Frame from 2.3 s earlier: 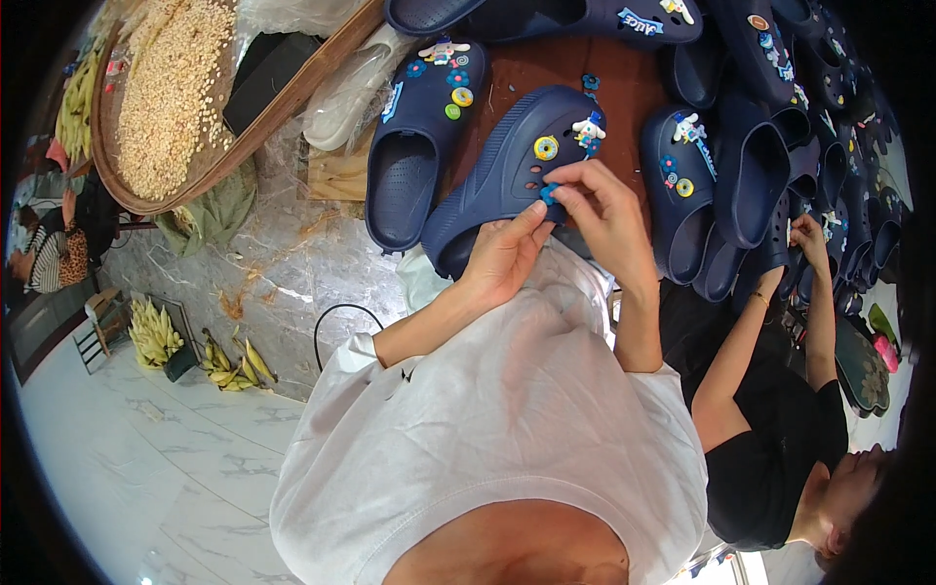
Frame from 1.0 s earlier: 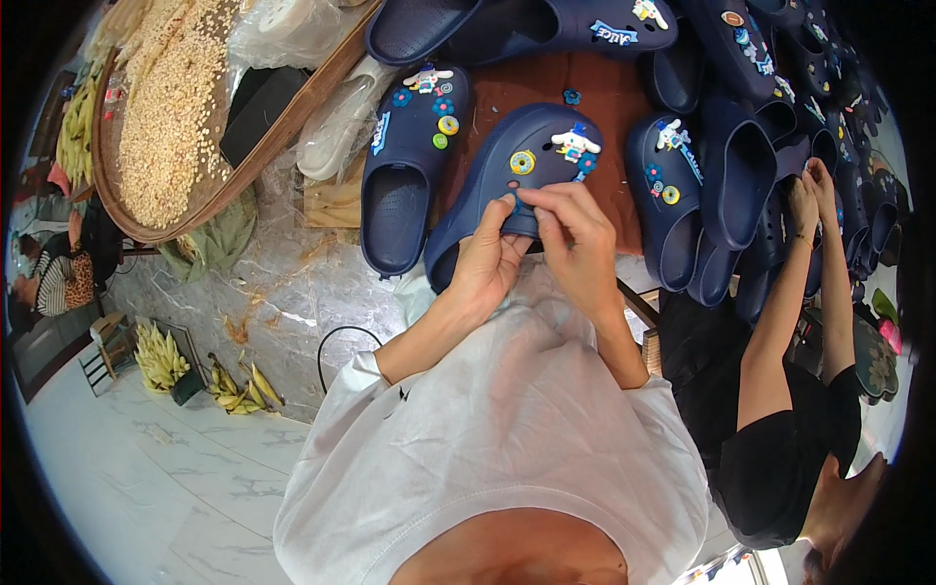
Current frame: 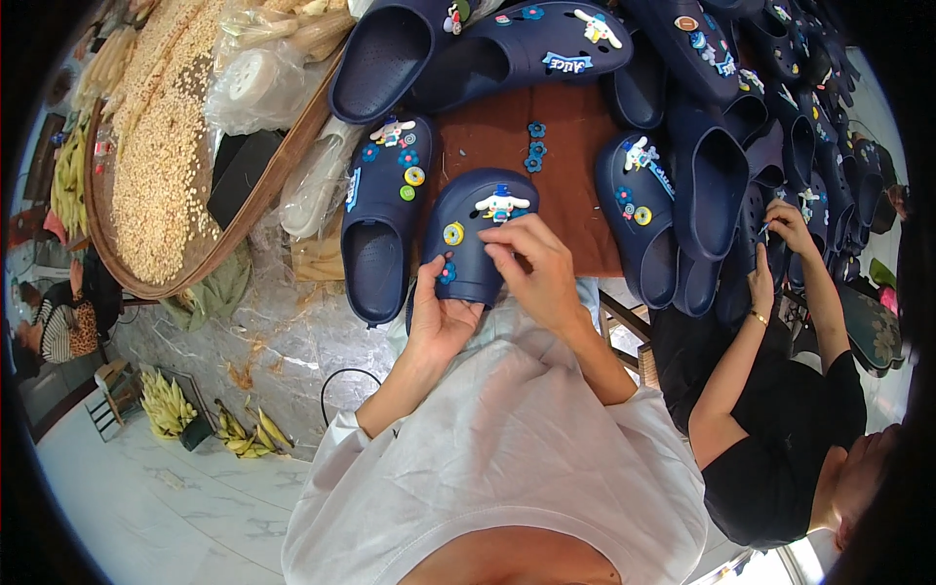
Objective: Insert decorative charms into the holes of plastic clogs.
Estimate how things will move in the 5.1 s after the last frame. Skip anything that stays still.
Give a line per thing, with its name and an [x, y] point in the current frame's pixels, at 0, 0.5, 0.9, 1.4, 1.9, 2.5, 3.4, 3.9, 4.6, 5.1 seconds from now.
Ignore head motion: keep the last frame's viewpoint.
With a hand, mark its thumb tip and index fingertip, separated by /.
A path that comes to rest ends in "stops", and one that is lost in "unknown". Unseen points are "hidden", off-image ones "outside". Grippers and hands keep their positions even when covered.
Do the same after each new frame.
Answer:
navy clog with white dog and yellow ring charms: [475, 234] [474, 237] [477, 240] [476, 247] [473, 252] [471, 247] [477, 220] [506, 144] outside outside
blue flower charm: [448, 272] hidden hidden hidden hidden hidden [465, 241] [451, 168] hidden hidden
blue flower charm: [534, 164] [534, 164] [545, 147] [500, 245] [494, 246] [484, 236] [467, 230] [456, 156] hidden hidden
left hand: [442, 255]/[452, 251] [451, 245]/[461, 240] [476, 248]/[482, 239] [495, 254]/[505, 244] [500, 258]/[503, 244] [492, 251]/[499, 240] [458, 230]/[476, 222] [435, 159]/[474, 151] [423, 203]/[425, 172] [377, 237]/[380, 215]
right hand: [492, 248]/[490, 236] [536, 172]/[534, 150] [556, 151]/[557, 140] [508, 240]/[506, 227] [503, 243]/[501, 231] [499, 237]/[497, 228] [562, 156]/[564, 144] [486, 271]/[509, 219] [552, 24]/[561, 3] outside

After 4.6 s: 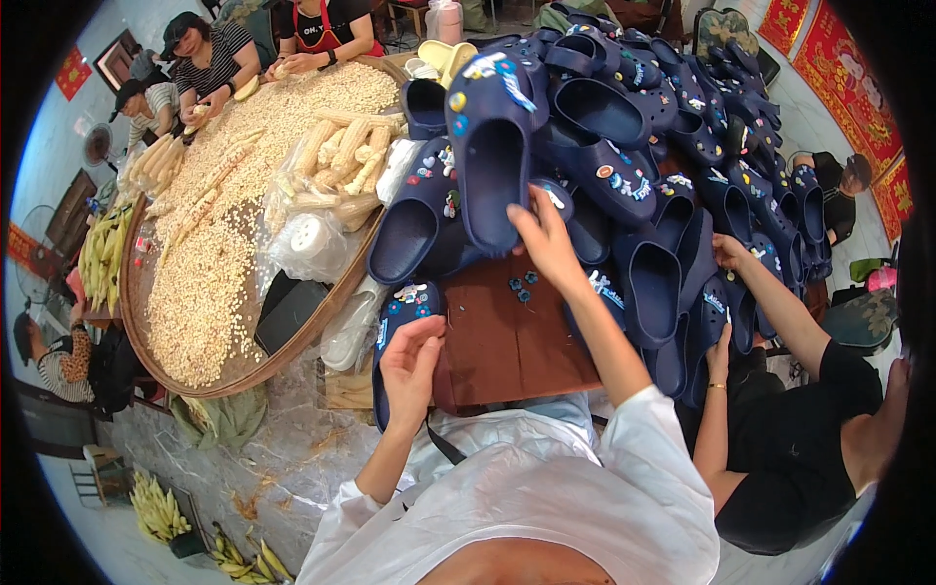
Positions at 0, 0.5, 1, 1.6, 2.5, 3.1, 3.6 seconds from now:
navy clog with white dog and yellow ring charms: [494, 146] [470, 120] [476, 152] hidden hidden hidden hidden
plain navy clog: [648, 285] [648, 285] [648, 285] [649, 272] [504, 355] [501, 360] [496, 358]
left hand: [437, 339]/[437, 318] [401, 370]/[403, 353] [407, 373]/[410, 358] [424, 379]/[424, 361] [464, 377]/[463, 359] [507, 411]/[513, 392] [496, 362]/[507, 358]
right hand: [509, 207]/[516, 185] [498, 146]/[497, 149] [552, 294]/[554, 278] [629, 276]/[639, 261] [490, 403]/[495, 386] [539, 296]/[539, 292] [521, 300]/[526, 293]

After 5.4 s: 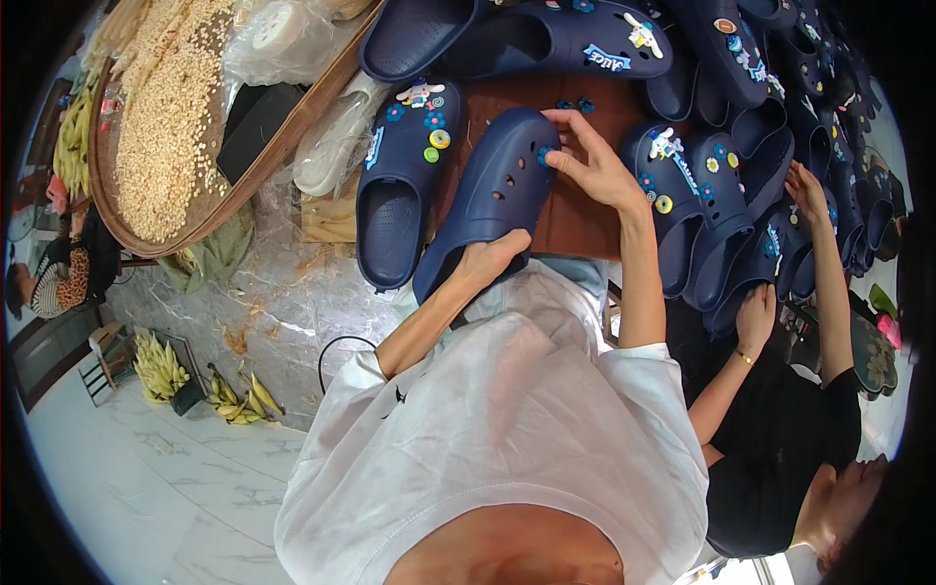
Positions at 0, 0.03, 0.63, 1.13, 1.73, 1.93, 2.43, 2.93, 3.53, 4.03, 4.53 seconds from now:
plain navy clog: [490, 197] [490, 198] [483, 209] [479, 210] [494, 205] [495, 204] [491, 204] [482, 203] [475, 211] [473, 209] [480, 215]
blue flower charm: [544, 155] [543, 156] [557, 174] [549, 174] [533, 158] [534, 158] [532, 156] [536, 163] [540, 171] [543, 173] [543, 178]
blue flower charm: [563, 105] [563, 105] [563, 105] [563, 105] [563, 105] [564, 105] [551, 119] [525, 144] [536, 158] [537, 158] [539, 165]
left hand: [520, 237]/[523, 227] [520, 238]/[523, 228] [534, 256]/[529, 253] [530, 258]/[529, 251] [498, 205]/[514, 171] [498, 203]/[509, 174] [477, 189]/[506, 165] [494, 198]/[516, 169] [508, 219]/[518, 201] [510, 227]/[514, 209] [507, 225]/[514, 201]
right hand: [544, 157]/[537, 115] [544, 157]/[538, 114] [554, 177]/[547, 124] [543, 174]/[545, 125] [574, 124]/[572, 112] [570, 103]/[575, 92] [552, 130]/[562, 122] [534, 156]/[538, 145] [543, 163]/[543, 152] [534, 161]/[534, 119] [539, 167]/[531, 126]

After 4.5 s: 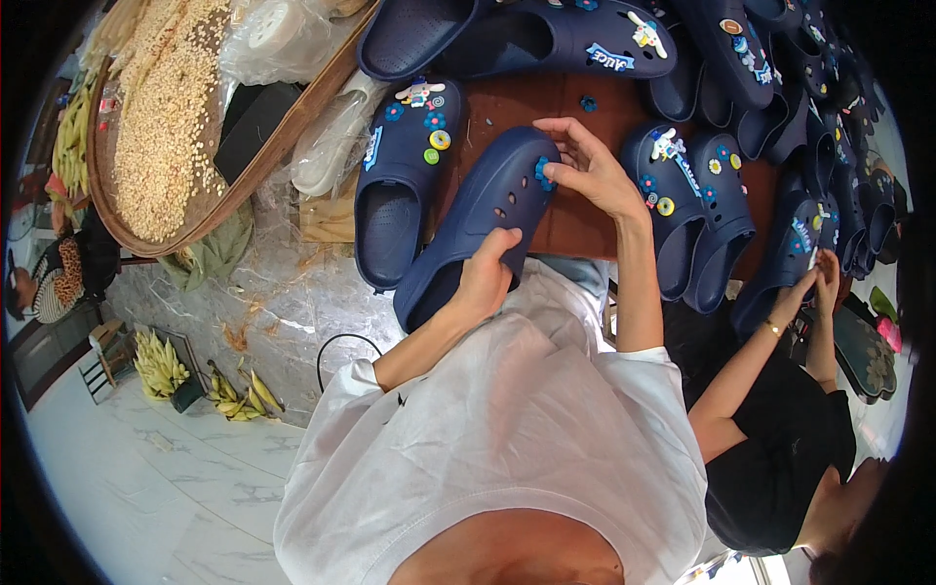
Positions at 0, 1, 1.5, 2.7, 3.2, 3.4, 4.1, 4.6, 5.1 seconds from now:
plain navy clog: [483, 219] [501, 210] [500, 213] [482, 213] [484, 219] [480, 217] [496, 217] [499, 214] [505, 219]
blue flower charm: [543, 170] [529, 154] [527, 153] hidden hidden hidden [542, 167] stops
blue flower charm: [586, 102] [591, 104] [560, 128] [535, 181] [531, 184] [528, 178] [526, 181] stops
left hand: [509, 230]/[517, 205] [488, 191]/[514, 178] [491, 192]/[515, 180] [521, 216]/[524, 195] [522, 227]/[523, 205] [522, 228]/[523, 204] [514, 227]/[527, 205] stops
right hand: [543, 171]/[535, 129] [583, 112]/[592, 93] [567, 132]/[564, 120] [547, 180]/[544, 164] [543, 179]/[549, 172] [537, 181]/[543, 166] [542, 191]/[556, 133] [538, 190]/[555, 134] [534, 193]/[548, 133]

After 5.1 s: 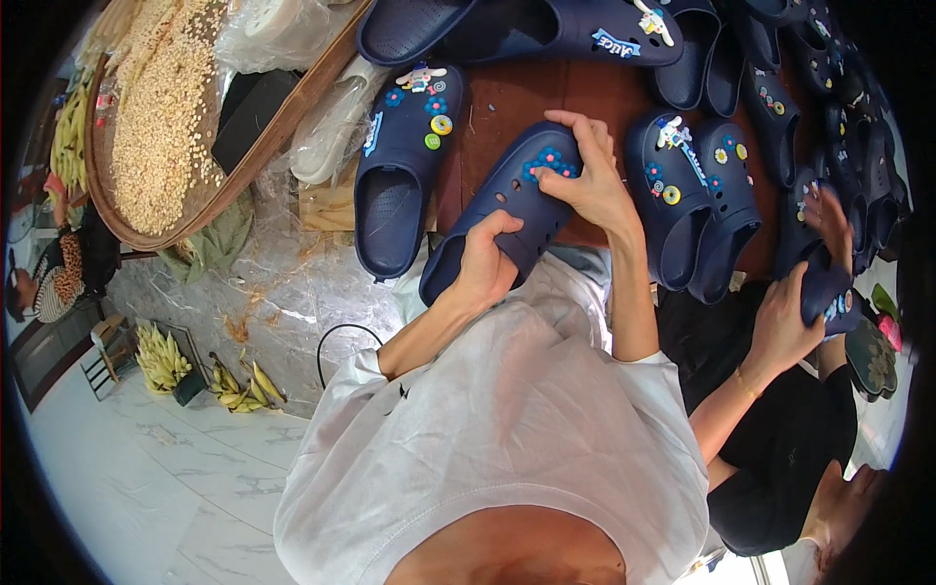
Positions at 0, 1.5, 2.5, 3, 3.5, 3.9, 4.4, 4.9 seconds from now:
plain navy clog: [507, 205] [670, 91] hidden hidden hidden hidden hidden hidden
navy clog with white dog and pink charms: hidden hidden hidden hidden outside outside hidden [852, 105]
blue flower charm: [565, 171] outside hidden hidden hidden hidden hidden hidden
blue flower charm: [550, 156] outside hidden hidden hidden hidden hidden hidden
blue flower charm: [532, 171] outside hidden hidden hidden hidden hidden hidden
left hand: [518, 219]/[533, 190] [534, 61]/[575, 44] [400, 172]/[403, 139] [409, 175]/[402, 143] [397, 176]/[396, 138] [397, 174]/[394, 138] [398, 172]/[395, 138] [403, 170]/[403, 140]
right hand: [537, 179]/[552, 117] [524, 228]/[562, 175] outside outside outside outside outside [741, 92]/[764, 89]

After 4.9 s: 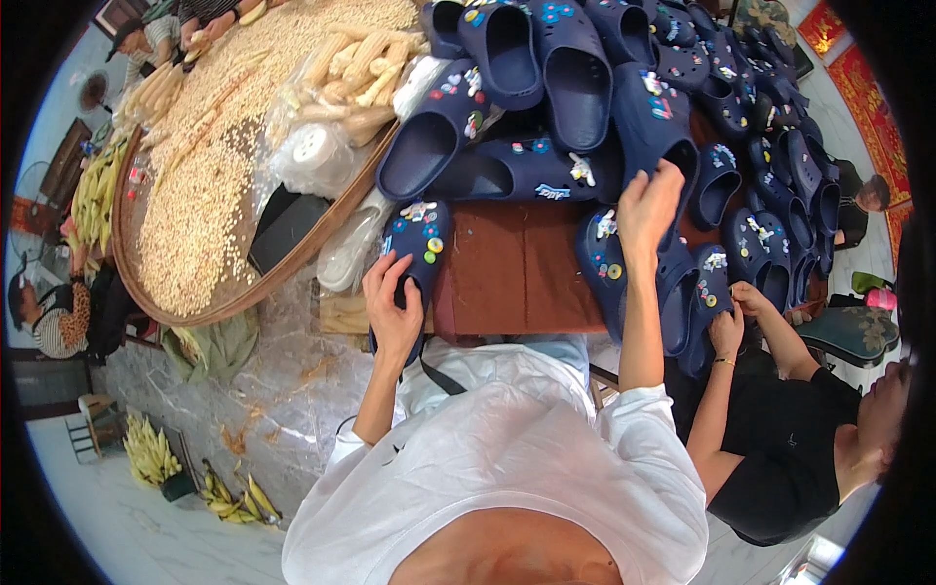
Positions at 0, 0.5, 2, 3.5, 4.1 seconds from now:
navy clog with white dog and pink charms: [654, 139] [559, 242] [498, 275] [501, 279] [497, 273]
left hand: [408, 282]/[408, 258] [463, 287]/[455, 253] [497, 265]/[476, 246] [467, 264]/[473, 260] [470, 259]/[475, 255]
right hand: [643, 173]/[660, 162] [569, 327]/[582, 318] [531, 267]/[540, 265] [477, 280]/[485, 259] [503, 248]/[505, 251]

